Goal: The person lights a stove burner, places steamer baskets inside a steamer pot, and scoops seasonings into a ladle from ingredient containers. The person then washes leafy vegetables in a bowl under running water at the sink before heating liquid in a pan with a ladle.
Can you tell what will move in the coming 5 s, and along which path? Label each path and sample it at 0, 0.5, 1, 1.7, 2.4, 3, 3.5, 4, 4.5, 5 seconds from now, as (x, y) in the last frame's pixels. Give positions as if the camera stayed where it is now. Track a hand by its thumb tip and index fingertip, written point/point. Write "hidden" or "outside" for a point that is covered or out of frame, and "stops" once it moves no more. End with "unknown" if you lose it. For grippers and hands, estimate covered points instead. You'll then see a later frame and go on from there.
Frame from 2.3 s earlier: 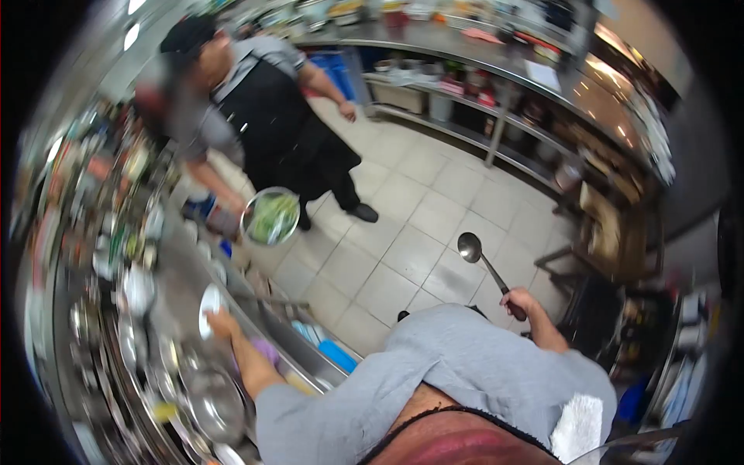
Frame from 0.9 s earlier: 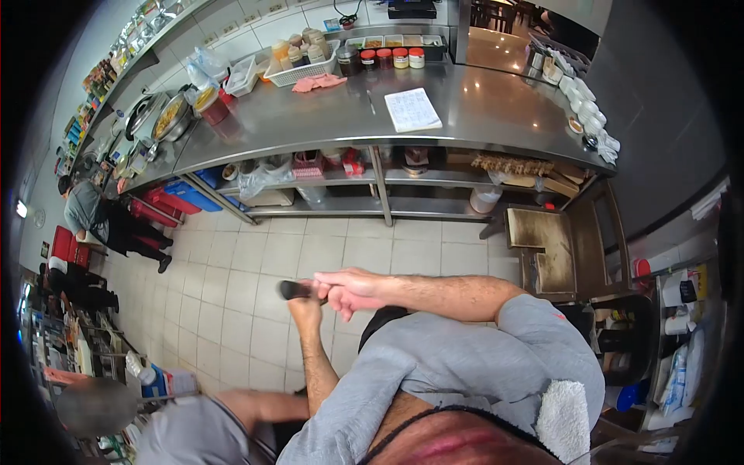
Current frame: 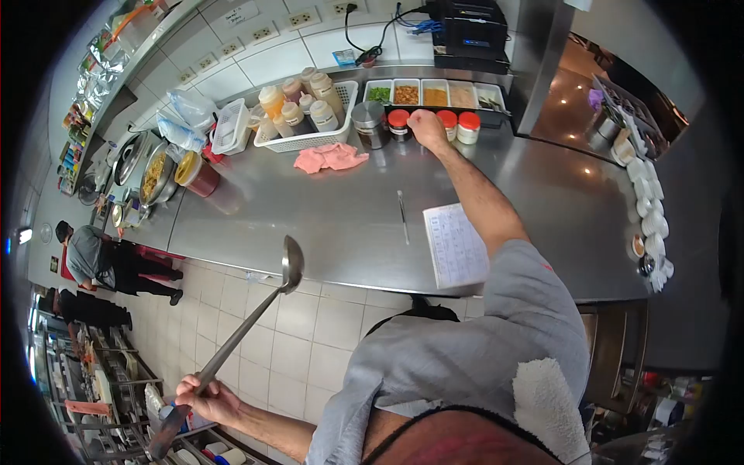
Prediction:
long steel ladle with wooden handle: (236, 339) (264, 241) (285, 194) (293, 176) (307, 173) (303, 178) (306, 164) (267, 230) (247, 402) outside
small metal condiment spoon: hidden hidden (386, 102) (398, 110) (416, 93) (416, 96) (412, 117) hidden hidden hidden
left hand: (177, 404)/(191, 387) (237, 276)/(236, 279) (252, 210)/(263, 218) (278, 188)/(281, 198) (285, 190)/(289, 199) (283, 193)/(286, 203) (291, 176)/(293, 187) (270, 231)/(274, 243) (251, 410)/(260, 414) outside
right hand: (409, 119)/(412, 121) (385, 101)/(388, 101) (390, 97)/(390, 103) (422, 112)/(419, 112) (423, 90)/(423, 91) (429, 97)/(424, 96) (439, 118)/(434, 117) (425, 94)/(426, 93) (413, 87)/(420, 85) (267, 330)/(265, 326)

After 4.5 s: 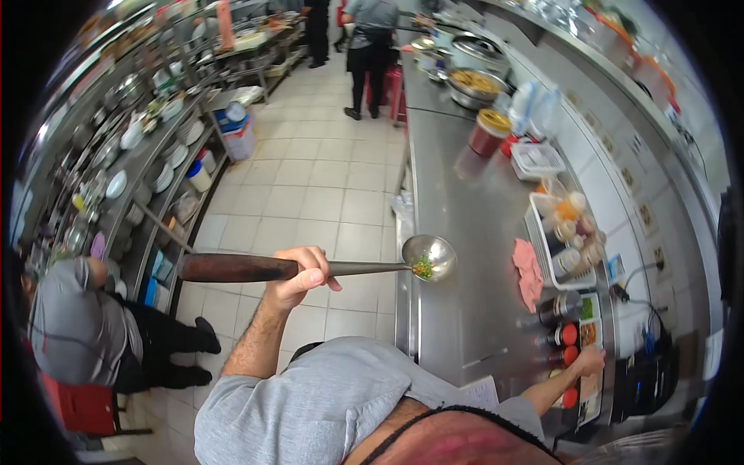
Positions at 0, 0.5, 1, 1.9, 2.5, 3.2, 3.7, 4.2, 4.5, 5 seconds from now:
long steel ladle with wooden handle: (328, 269) (130, 339) (126, 454) hidden hidden hidden hidden hidden hidden hidden
left hand: (320, 275)/(314, 282) (133, 350)/(135, 351) (130, 463)/outside unknown
right hand: (598, 346)/(600, 350) (370, 245)/(373, 241) (177, 271)/(178, 269) (122, 458)/(123, 460) unknown

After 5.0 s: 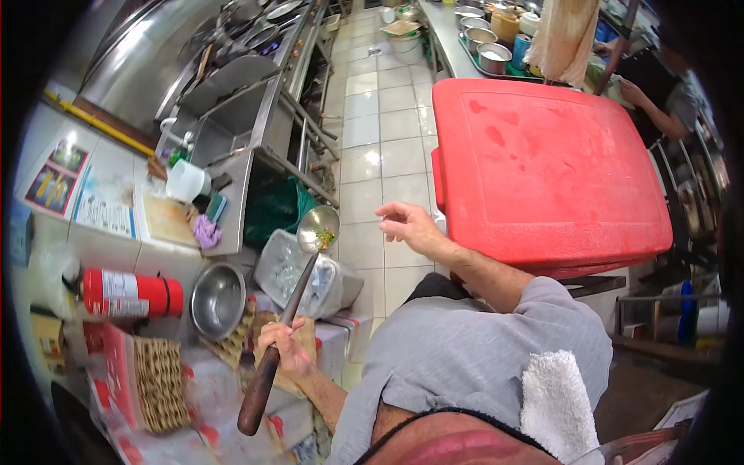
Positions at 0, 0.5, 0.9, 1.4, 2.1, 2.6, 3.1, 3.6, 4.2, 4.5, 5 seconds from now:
long steel ladle with wooden handle: (288, 316) (283, 149) (305, 63) (337, 11) outside outside stops
metal seasoning spoon: hidden hidden (479, 36) (479, 36) (476, 24) (467, 20) (464, 15) (469, 21) stops
left hand: (281, 334)/(283, 334) (266, 158)/(269, 164) (290, 65)/(292, 71) (326, 10)/(326, 15) outside outside stops
right hand: (384, 224)/(380, 216) (459, 51)/(466, 36) (459, 40)/(475, 38) (481, 30)/(483, 37) (472, 25)/(475, 29) (462, 21)/(466, 22) (466, 17)/(467, 20) (473, 21)/(471, 25) stops

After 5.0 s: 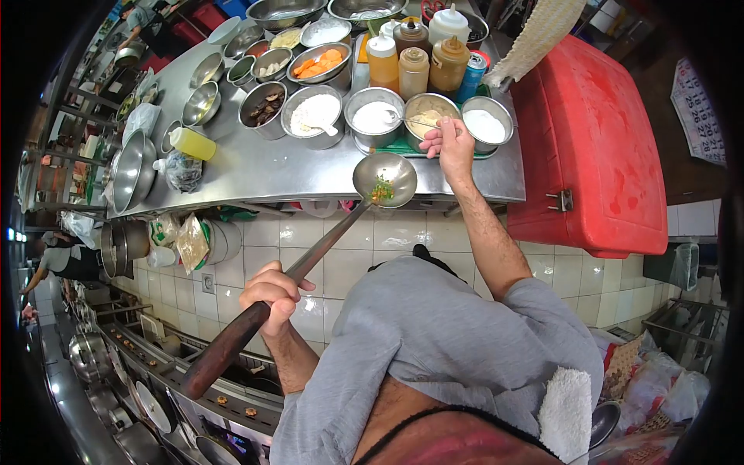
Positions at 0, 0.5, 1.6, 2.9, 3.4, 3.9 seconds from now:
long steel ladle with wooden handle: (302, 267) (314, 263) (339, 252) (356, 253) (363, 251) (386, 248)
metal seasoning spoon: (414, 121) (414, 122) (439, 134) hidden (469, 137) (486, 132)
left hand: (292, 306)/(290, 300) (299, 303)/(298, 296) (322, 299)/(314, 295) (341, 294)/(333, 288) (349, 295)/(338, 289) (374, 292)/(360, 286)
right hand: (447, 117)/(436, 125) (451, 119)/(440, 126) (467, 125)/(459, 134) unknown

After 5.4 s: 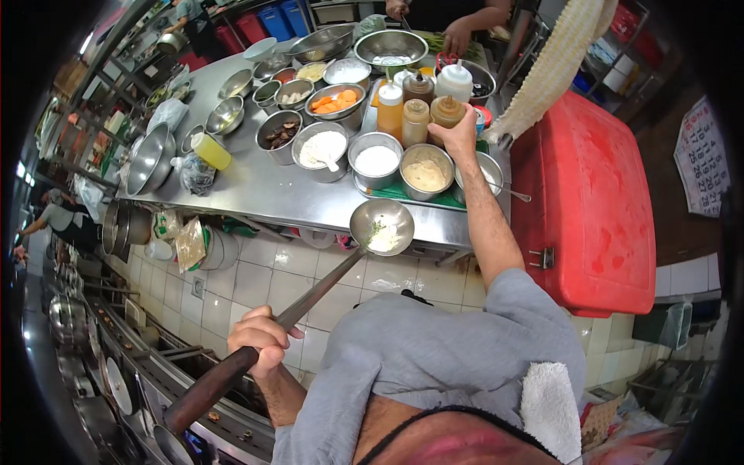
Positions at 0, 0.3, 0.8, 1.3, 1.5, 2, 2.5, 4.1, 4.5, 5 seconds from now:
long steel ladle with wooden handle: (298, 310) (275, 309) (255, 319) (244, 340) (221, 380) (193, 410) (193, 403) hidden hidden hidden
brown sauce squeeze bottle: (445, 117) (440, 113) (435, 134) (408, 139) (438, 112) (453, 119) stops
left hand: (281, 354)/(278, 346) (249, 364)/(249, 353) (235, 374)/(239, 361) (239, 384)/(243, 371) (220, 413)/(226, 399) (204, 412)/(202, 414) (198, 388)/(196, 400) (317, 416)/(318, 414) (326, 390)/(328, 389) (332, 372)/(334, 371)
right hand: (430, 126)/(462, 103) (427, 127)/(449, 95) (415, 156)/(393, 144) (413, 147)/(404, 116) (424, 117)/(444, 88) (343, 183)/(348, 169) (194, 417)/(207, 415) (190, 463)/(189, 459) (227, 409)/(226, 400) (377, 226)/(384, 208)

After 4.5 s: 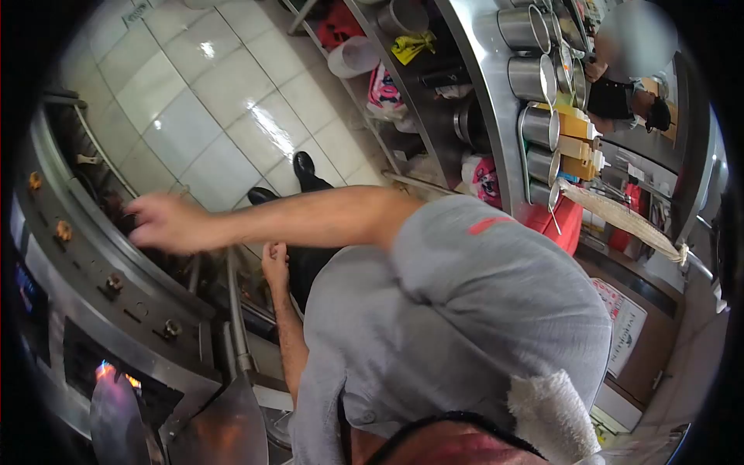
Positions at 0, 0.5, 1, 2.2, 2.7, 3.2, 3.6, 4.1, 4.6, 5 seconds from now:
wide stainless steel bowl: (468, 123) (460, 117) hidden (643, 86) (642, 62) (629, 26) outside outside outside hidden
left hand: (282, 244)/(277, 241) (298, 221)/(293, 219) (293, 181)/(282, 180) (318, 107)/(306, 107) (260, 100)/(250, 101) (252, 96)/(246, 100) (257, 84)/(246, 89) (261, 86)/(251, 94) (282, 110)/(266, 120) (266, 150)/(254, 159)
right hand: (143, 239)/(138, 210) (453, 128)/(470, 125) (458, 138)/(463, 137) (625, 91)/(628, 90) (627, 83)/(630, 79) (623, 29)/(623, 23) outside outside outside unknown

